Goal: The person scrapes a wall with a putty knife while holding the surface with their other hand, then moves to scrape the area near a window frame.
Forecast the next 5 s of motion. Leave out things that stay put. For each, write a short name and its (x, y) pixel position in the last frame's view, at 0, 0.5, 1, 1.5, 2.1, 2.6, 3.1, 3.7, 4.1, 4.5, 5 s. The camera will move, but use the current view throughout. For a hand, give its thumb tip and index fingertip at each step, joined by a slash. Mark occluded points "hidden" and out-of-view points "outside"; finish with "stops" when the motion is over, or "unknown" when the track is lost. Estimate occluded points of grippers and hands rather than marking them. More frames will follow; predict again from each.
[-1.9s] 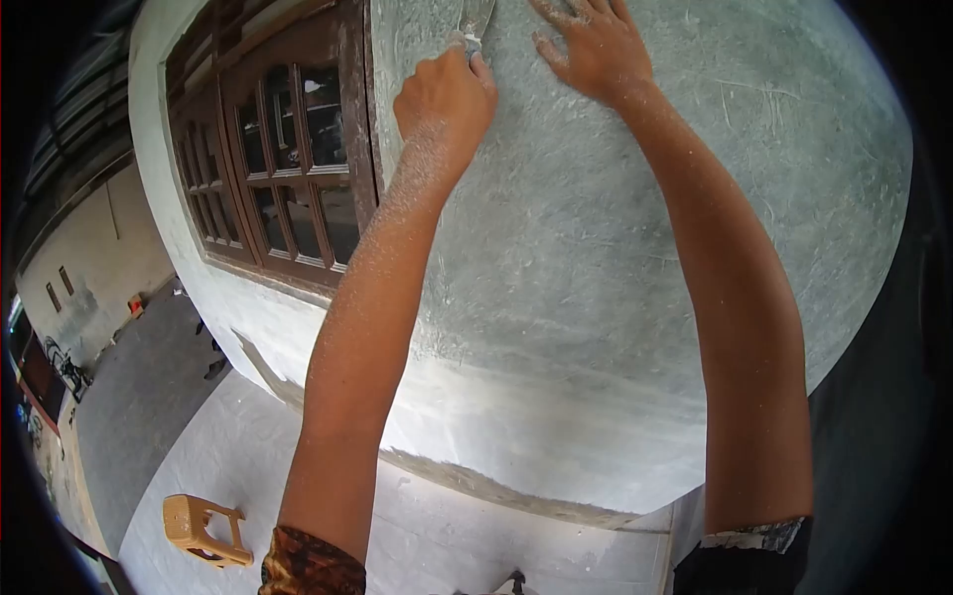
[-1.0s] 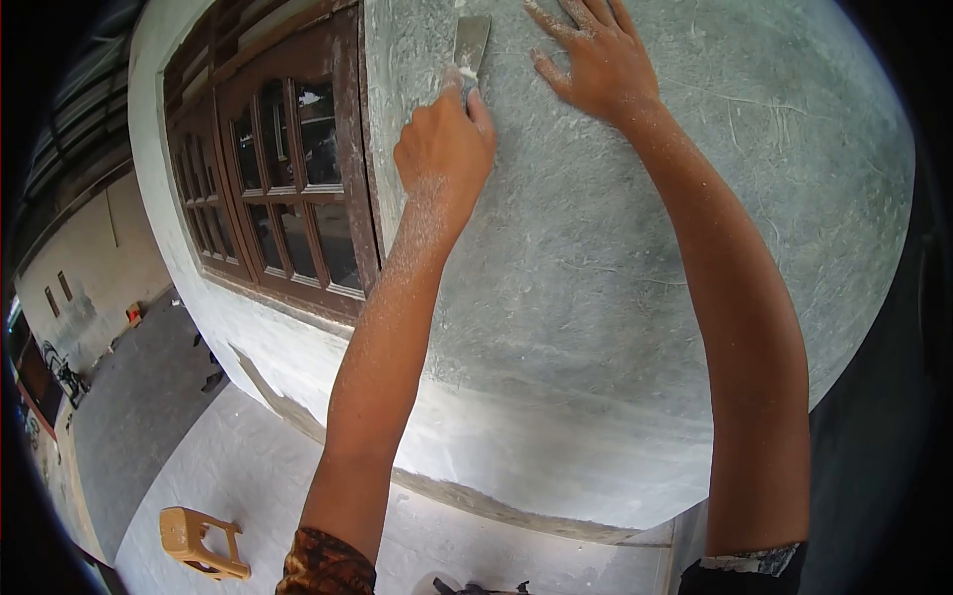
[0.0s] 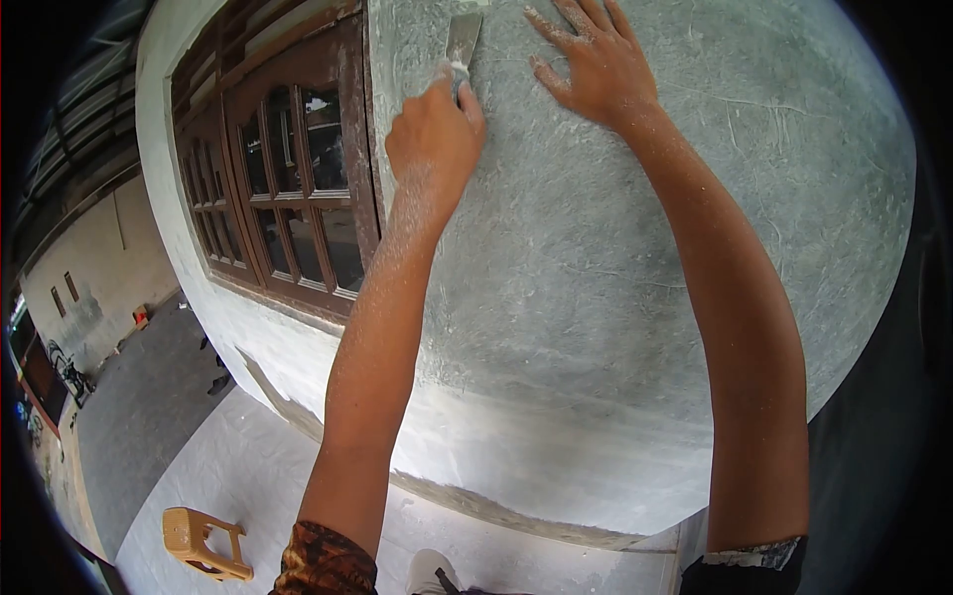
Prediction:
metal putty knife: (459, 65) (468, 68) (467, 53) (475, 67) (479, 51) (476, 53) (469, 38) (465, 51) (461, 33) (462, 35) (470, 61)
left hand: (468, 86)/(443, 68) (477, 98)/(451, 80) (479, 74)/(453, 58) (484, 92)/(457, 76) (489, 73)/(463, 57) (485, 78)/(457, 64) (478, 64)/(453, 47) (472, 79)/(446, 60) (475, 61)/(448, 44) (476, 60)/(448, 42) (476, 84)/(451, 68)

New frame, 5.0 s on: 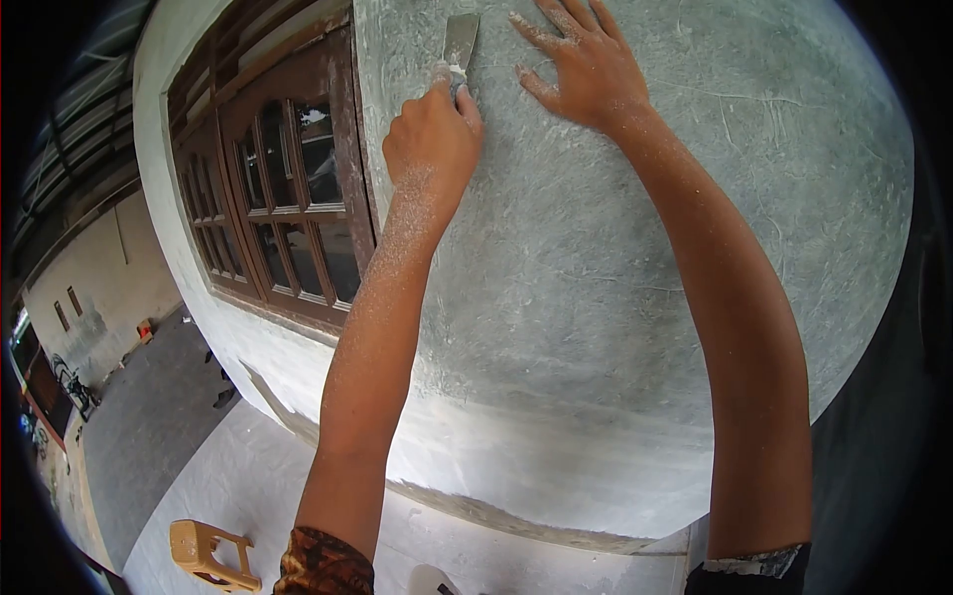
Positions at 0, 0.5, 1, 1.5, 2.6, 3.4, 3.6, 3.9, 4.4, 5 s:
metal putty knife: (456, 70) (449, 34) (461, 61) (450, 43) (444, 39) (448, 20) (459, 51) (459, 58) (450, 22) (452, 57)
left hand: (462, 93)/(438, 78) (460, 59)/(436, 45) (470, 79)/(446, 66) (459, 68)/(436, 55) (449, 67)/(433, 54) (453, 51)/(435, 40) (464, 71)/(445, 61) (464, 78)/(443, 66) (456, 48)/(436, 38) (458, 78)/(439, 67)

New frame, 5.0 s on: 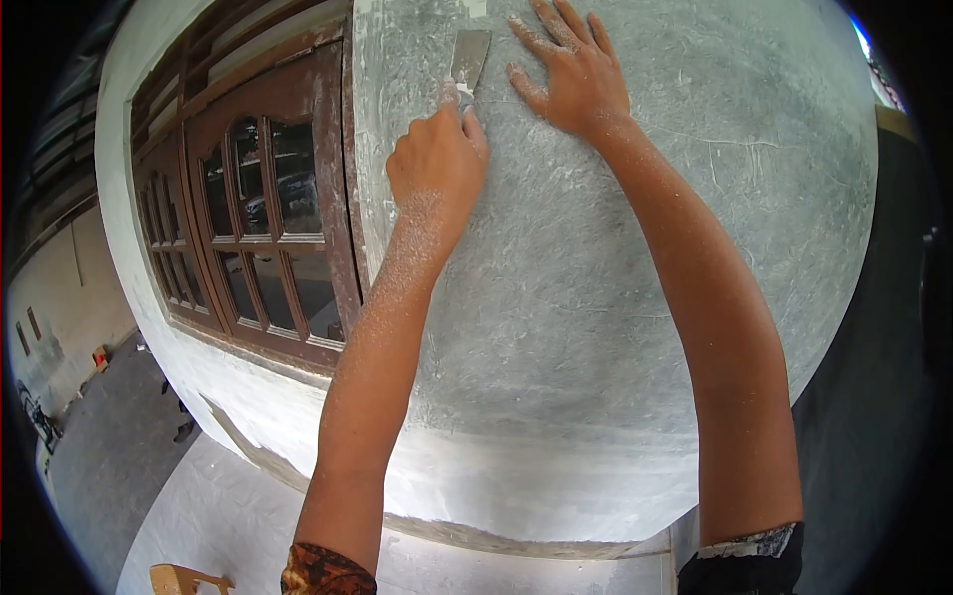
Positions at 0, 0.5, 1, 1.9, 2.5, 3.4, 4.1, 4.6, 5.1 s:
metal putty knife: (463, 88) (464, 43) (477, 79) (484, 45) (485, 80) (473, 44) (466, 37) (467, 68) (461, 32)
left hand: (471, 112)/(446, 96) (468, 70)/(444, 49) (482, 103)/(454, 80) (496, 74)/(468, 56) (495, 104)/(467, 90) (488, 72)/(461, 50) (478, 64)/(454, 43) (477, 91)/(449, 70) (470, 59)/(444, 37)

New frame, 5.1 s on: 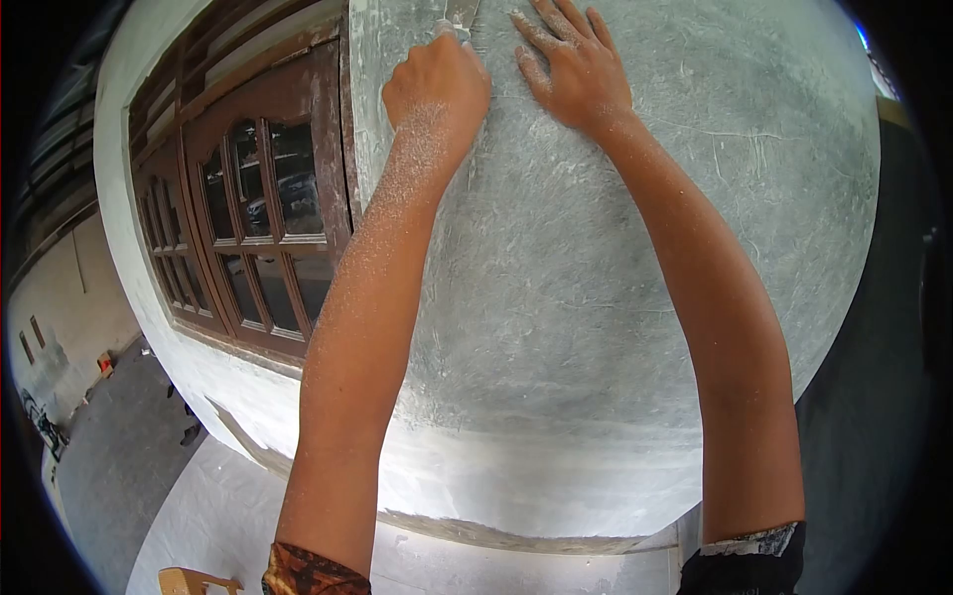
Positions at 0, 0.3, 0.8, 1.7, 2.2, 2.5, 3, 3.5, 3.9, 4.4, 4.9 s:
left hand: (468, 54)/(442, 33) (462, 74)/(439, 56) (465, 57)/(441, 34) (457, 79)/(443, 70) (463, 55)/(449, 46) (463, 50)/(449, 41) (468, 56)/(452, 46) (471, 50)/(452, 52) (469, 41)/(451, 44) (460, 54)/(446, 45) (461, 58)/(445, 50)

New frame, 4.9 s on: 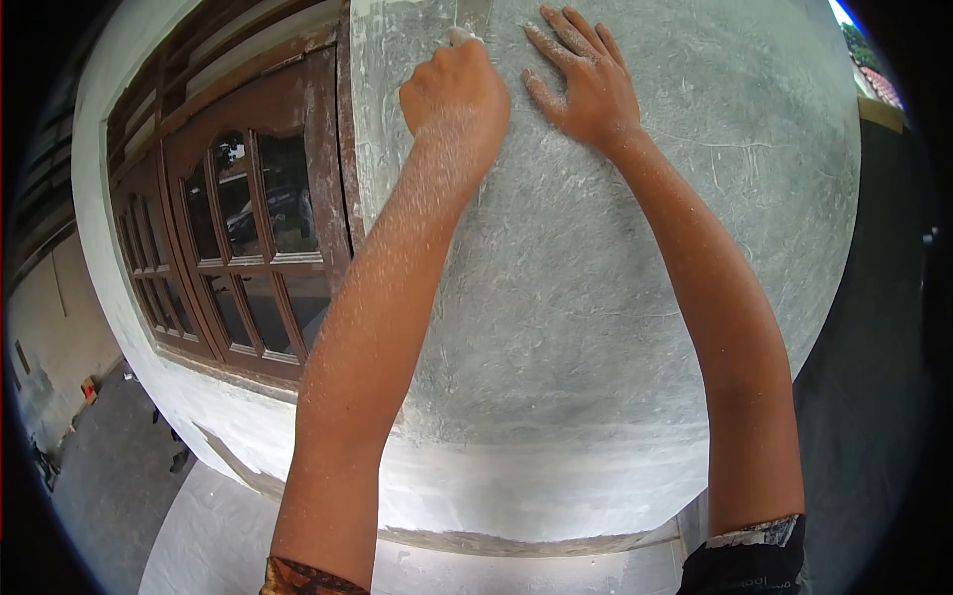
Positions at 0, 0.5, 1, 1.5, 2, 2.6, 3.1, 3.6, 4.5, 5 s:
metal putty knife: (469, 33) (468, 9) (473, 30) (477, 14) (480, 11) (483, 7) outside (475, 29) outside (474, 4)
left hand: (474, 69)/(455, 60) (474, 48)/(459, 43) (479, 64)/(456, 48) (491, 59)/(475, 51) (486, 33)/(477, 38) (496, 49)/(476, 37) (489, 41)/(466, 22) (485, 53)/(461, 54) (485, 35)/(468, 29) (491, 39)/(465, 21)

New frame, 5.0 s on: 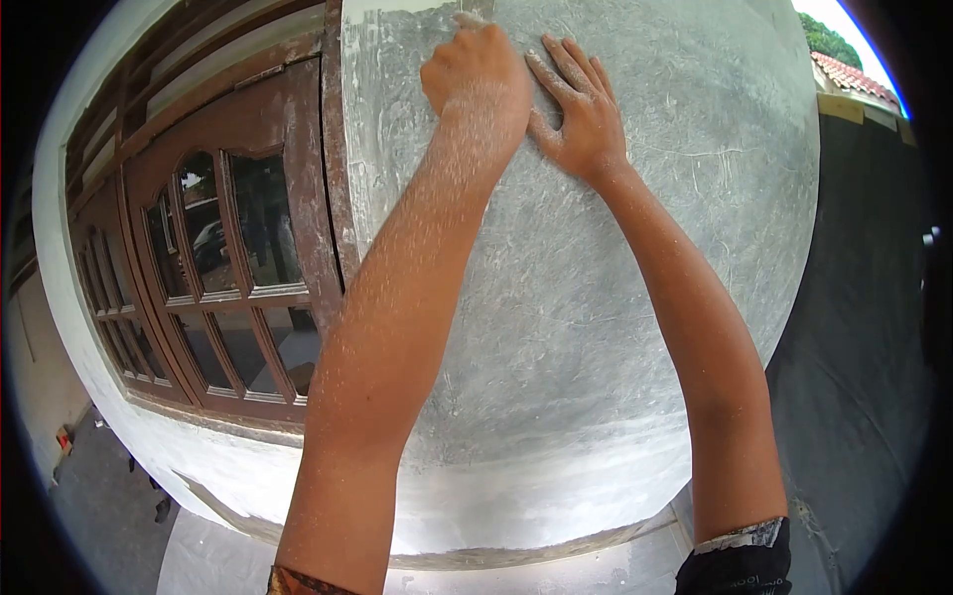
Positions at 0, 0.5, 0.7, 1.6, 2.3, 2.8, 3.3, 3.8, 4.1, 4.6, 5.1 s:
metal putty knife: (476, 18) (490, 18) (506, 55) (495, 64) (480, 55) (472, 55) (476, 39) (485, 13) (495, 23) (511, 19) (505, 33)
left hand: (492, 54)/(464, 35) (524, 45)/(476, 31) (507, 34)/(473, 31) (412, 53)/(409, 3) (415, 62)/(412, 11) (425, 60)/(420, 6) (425, 61)/(421, 6) (432, 57)/outside stops
right hand: (525, 103)/(525, 55) (533, 94)/(526, 51) (531, 72)/(519, 53) (492, 109)/(499, 59) (478, 102)/(488, 58) (471, 98)/(475, 69) (480, 85)/(484, 51) (477, 48)/(498, 27) (499, 53)/(504, 23) (509, 36)/(514, 6) (509, 66)/(518, 37)

